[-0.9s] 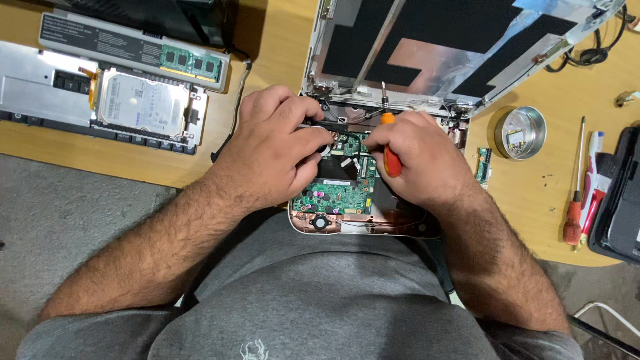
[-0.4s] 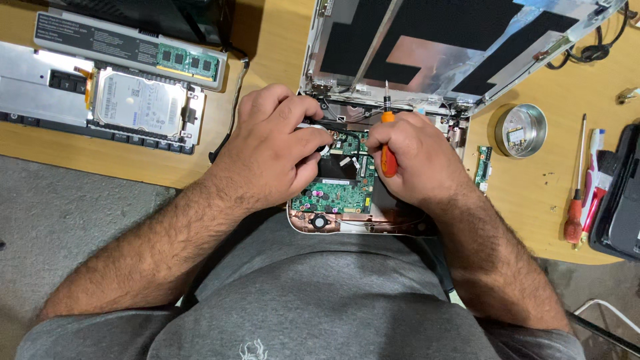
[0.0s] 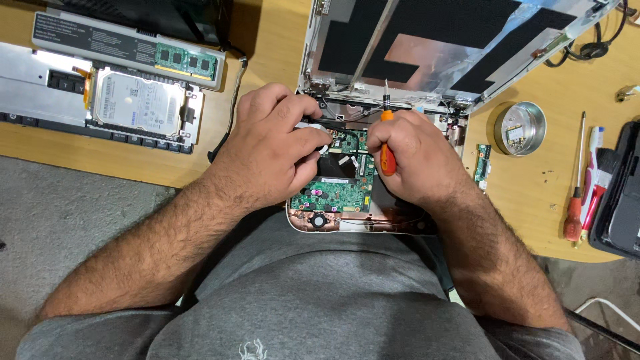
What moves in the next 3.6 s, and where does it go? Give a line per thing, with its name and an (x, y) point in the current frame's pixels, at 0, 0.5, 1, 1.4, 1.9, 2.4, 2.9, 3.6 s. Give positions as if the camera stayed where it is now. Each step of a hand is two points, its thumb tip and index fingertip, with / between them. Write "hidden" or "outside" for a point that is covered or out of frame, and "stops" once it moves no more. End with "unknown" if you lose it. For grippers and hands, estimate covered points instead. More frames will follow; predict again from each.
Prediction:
orange-handled screwdriver: (387, 134) (386, 132) (375, 133) (353, 149) (351, 149) (351, 151) (439, 139) (397, 133)
right hand: (384, 153)/(375, 145) (375, 154)/(367, 143) (380, 158)/(359, 142) (369, 167)/(346, 166) (362, 169)/(347, 168) (366, 171)/(348, 169) (414, 153)/(418, 147) (380, 159)/(373, 142)

